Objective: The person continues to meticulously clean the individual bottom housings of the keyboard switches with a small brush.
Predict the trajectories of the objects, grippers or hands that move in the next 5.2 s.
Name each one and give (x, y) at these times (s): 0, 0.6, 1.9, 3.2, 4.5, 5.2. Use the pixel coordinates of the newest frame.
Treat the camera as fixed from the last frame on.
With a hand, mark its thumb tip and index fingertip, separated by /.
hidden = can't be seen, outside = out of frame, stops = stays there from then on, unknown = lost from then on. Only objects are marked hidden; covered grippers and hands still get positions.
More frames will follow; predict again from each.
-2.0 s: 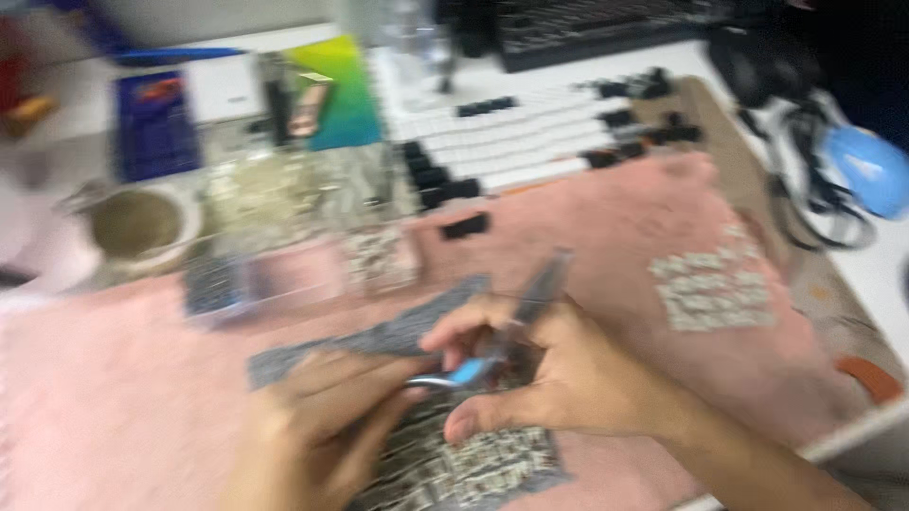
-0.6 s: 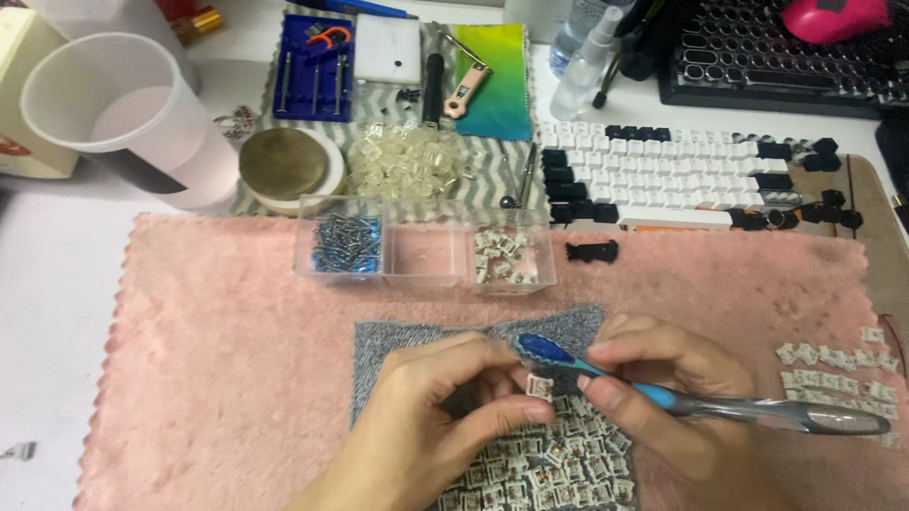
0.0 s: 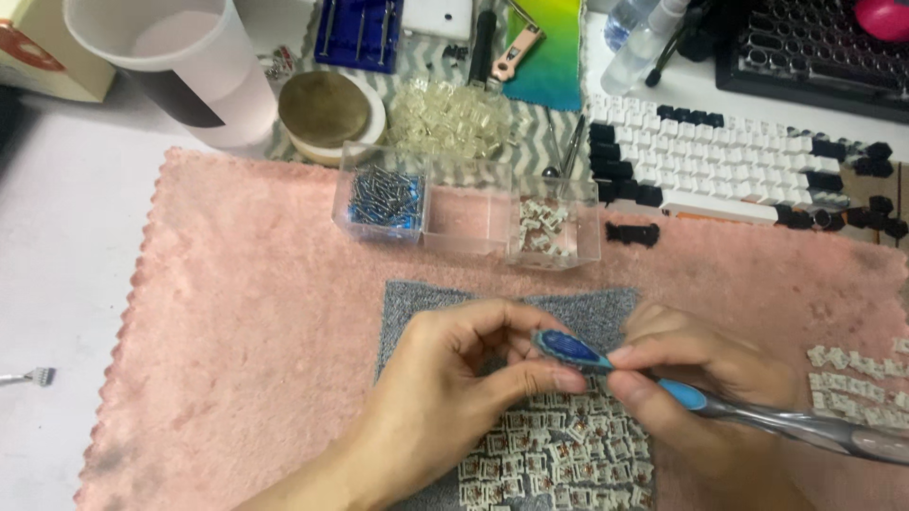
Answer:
blue and silver toothbrush: (713, 406) (710, 411) (723, 378) (742, 409) (817, 381) (805, 370)
white switch bottom housing: hidden hidden (551, 328) (564, 335) (616, 214) hidden
left hand: (576, 384)/(574, 348) (580, 390)/(575, 354) (567, 370)/(564, 291) (565, 374)/(565, 305) (603, 236)/(597, 226) (604, 412)/(601, 365)
right hand: (610, 380)/(611, 364) (603, 382)/(603, 370) (611, 365)/(612, 347) (646, 356)/(656, 336) (730, 305)/(734, 291) (718, 297)/(722, 281)

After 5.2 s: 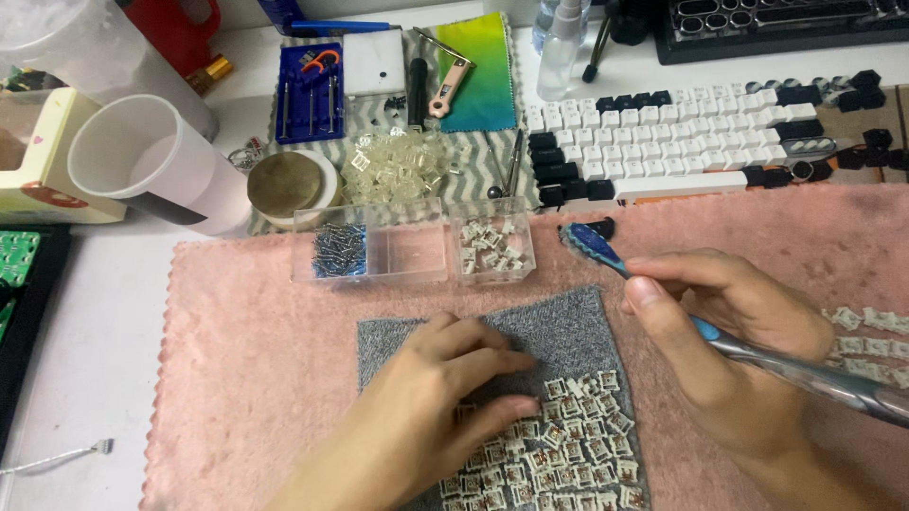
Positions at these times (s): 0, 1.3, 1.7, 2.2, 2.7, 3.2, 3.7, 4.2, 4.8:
blue and silver toothbrush: (731, 345) (694, 382) (657, 400) (652, 399) (656, 410) (668, 400) (669, 386) (647, 403) (649, 414)
white switch bottom housing: hidden (512, 340) (516, 354) (512, 344) (513, 347) (510, 341) (507, 337) (506, 351) (505, 365)
left hand: (538, 415)/(539, 370) (496, 371)/(507, 337) (500, 377)/(508, 341) (501, 362)/(481, 272) (502, 364)/(475, 272) (498, 365)/(472, 271) (500, 359)/(503, 302) (497, 358)/(496, 342) (519, 395)/(492, 353)
right hand: (637, 285)/(640, 269) (597, 360)/(584, 335) (565, 373)/(556, 351) (554, 364)/(545, 349) (547, 366)/(541, 350) (559, 356)/(555, 335) (566, 358)/(554, 341) (546, 374)/(539, 355) (547, 388)/(534, 373)

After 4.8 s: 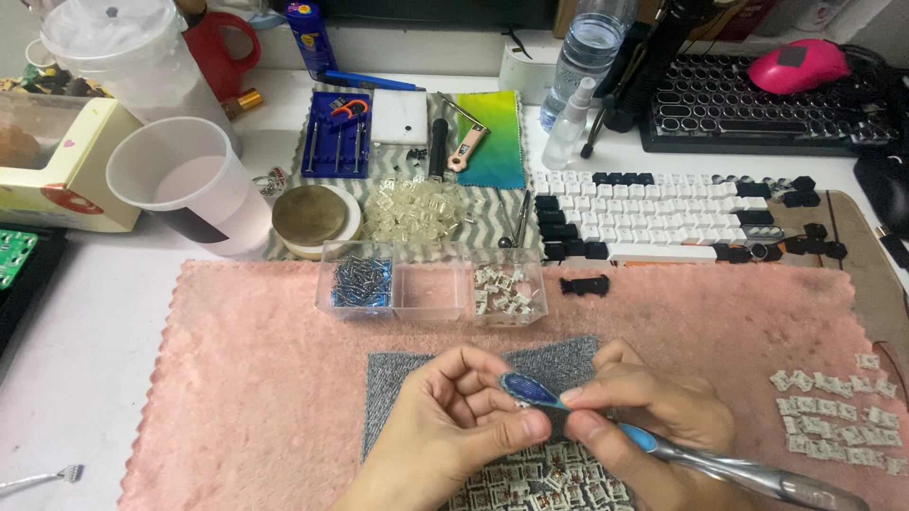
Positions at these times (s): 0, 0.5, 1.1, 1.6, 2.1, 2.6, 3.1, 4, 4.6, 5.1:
blue and silver toothbrush: (670, 450) (670, 447) (658, 449) (670, 439) (736, 376) (731, 381) (740, 382) (668, 442) (645, 453) (642, 450)
white switch bottom housing: hidden hidden hidden hidden hidden hidden hidden (514, 382) (528, 394) (525, 392)
left hand: (536, 434)/(509, 392) (535, 428)/(520, 389) (535, 421)/(521, 391) (520, 392)/(529, 392) (491, 306)/(503, 282) (506, 343)/(517, 319) (606, 448)/(591, 429) (520, 422)/(503, 386) (513, 414)/(514, 360) (516, 415)/(512, 357)
right hand: (574, 424)/(564, 409) (578, 422)/(568, 405) (567, 418)/(565, 402) (584, 407)/(577, 390) (654, 325)/(648, 312) (654, 329)/(648, 315) (658, 328)/(652, 315) (588, 411)/(582, 386) (572, 415)/(569, 393) (574, 418)/(562, 396)

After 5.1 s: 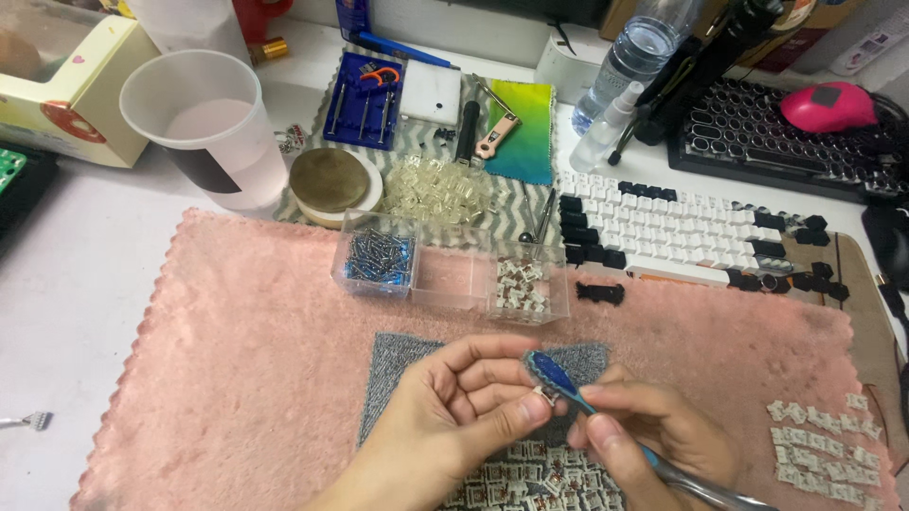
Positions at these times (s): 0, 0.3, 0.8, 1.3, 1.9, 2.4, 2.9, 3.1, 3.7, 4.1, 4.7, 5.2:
blue and silver toothbrush: (663, 467) (667, 469) (675, 465) (685, 471) (700, 456) (703, 469) (695, 468) (684, 465) (677, 463) (689, 462) (764, 416) (789, 403)
white switch bottom housing: (547, 395) (538, 391) (536, 394) (540, 406) (536, 394) (516, 374) (525, 382) hidden hidden hidden hidden hidden
left hand: (538, 417)/(535, 357) (535, 417)/(533, 346) (538, 413)/(528, 327) (528, 426)/(537, 308) (537, 420)/(539, 323) (526, 403)/(527, 381) (531, 415)/(525, 375) (537, 422)/(542, 389) (530, 424)/(527, 386) (539, 415)/(554, 387) (548, 305)/(554, 269) (617, 405)/(643, 366)
right hand: (593, 426)/(584, 403) (588, 426)/(581, 405) (587, 424)/(577, 402) (589, 442)/(570, 423) (598, 432)/(587, 412) (603, 431)/(588, 407) (597, 428)/(585, 404) (590, 431)/(578, 408) (589, 432)/(570, 413) (595, 422)/(579, 404) (681, 352)/(670, 333) (710, 338)/(696, 326)

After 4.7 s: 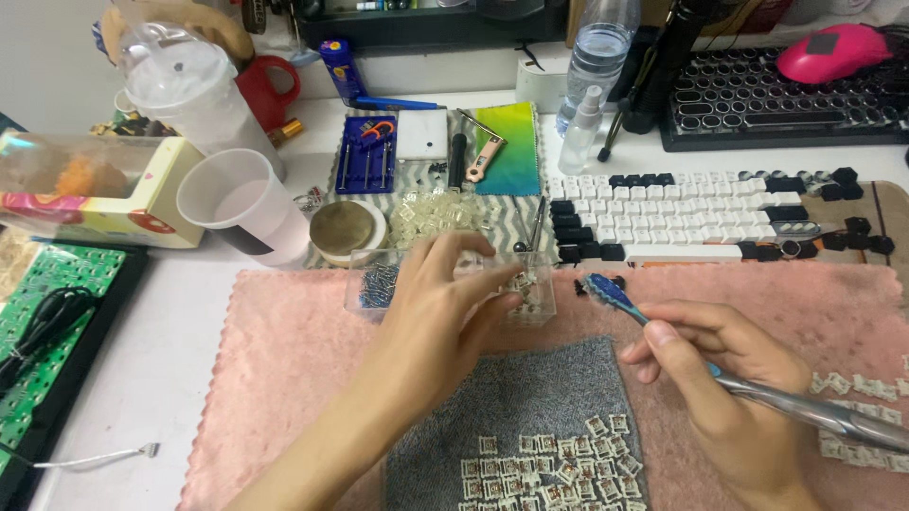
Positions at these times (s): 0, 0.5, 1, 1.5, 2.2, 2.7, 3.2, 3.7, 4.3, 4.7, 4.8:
blue and silver toothbrush: (741, 386) (767, 371) (772, 360) (774, 368) (759, 367) (748, 380) (701, 417) (652, 438) (638, 441) stops
white switch bottom housing: (596, 426) (596, 426) (596, 426) (601, 426) hidden hidden (532, 368) (546, 383) (535, 371) stops
left hand: (518, 309)/(522, 276) (548, 387)/(565, 351) outside (612, 458)/(614, 424) (604, 441)/(602, 430) (573, 383)/(575, 371) (516, 384)/(532, 368) (514, 392)/(531, 359) (515, 387)/(519, 326) stops
right hand: (654, 335)/(644, 319) (679, 317)/(669, 308) (678, 317)/(666, 297) (680, 312)/(669, 302) (668, 316)/(658, 303) (657, 336)/(641, 317) (623, 376)/(605, 342) (587, 406)/(582, 383) (568, 395)/(558, 379) stops

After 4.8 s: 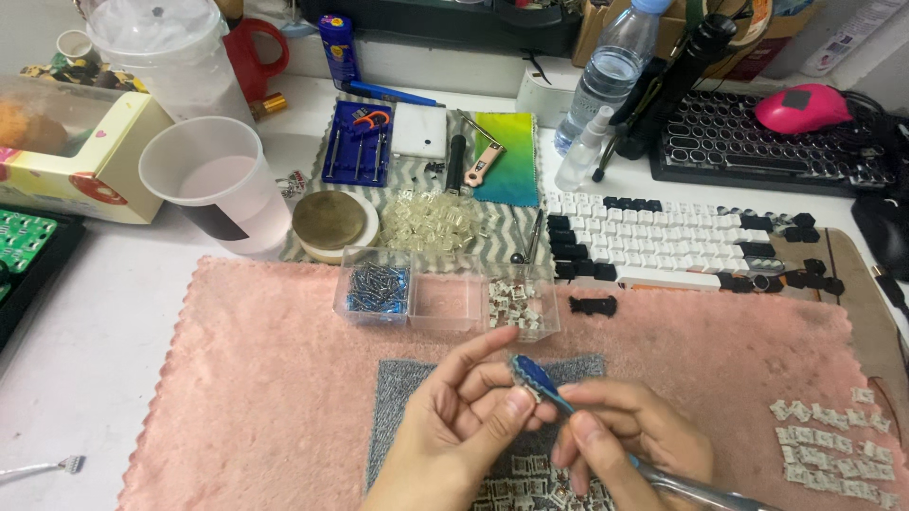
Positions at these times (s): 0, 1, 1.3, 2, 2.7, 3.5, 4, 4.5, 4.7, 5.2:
blue and silver toothbrush: (650, 473) (647, 455) (650, 448) (657, 450) (672, 456) (669, 466) (679, 474) (749, 417) (770, 405) (786, 410)
left hand: (525, 410)/(517, 340) (521, 402)/(506, 336) (515, 400)/(495, 328) (520, 400)/(500, 332) (528, 405)/(498, 327) (525, 413)/(507, 411) (517, 419)/(513, 376) (540, 337)/(542, 319) (556, 320)/(575, 289) (647, 476)/(641, 432)
right hand: (578, 424)/(564, 403) (572, 414)/(550, 394) (577, 408)/(553, 389) (575, 413)/(561, 392) (589, 421)/(570, 403) (584, 427)/(568, 406) (592, 435)/(574, 414) (667, 367)/(652, 341) (697, 345)/(685, 333) (704, 346)/(691, 329)

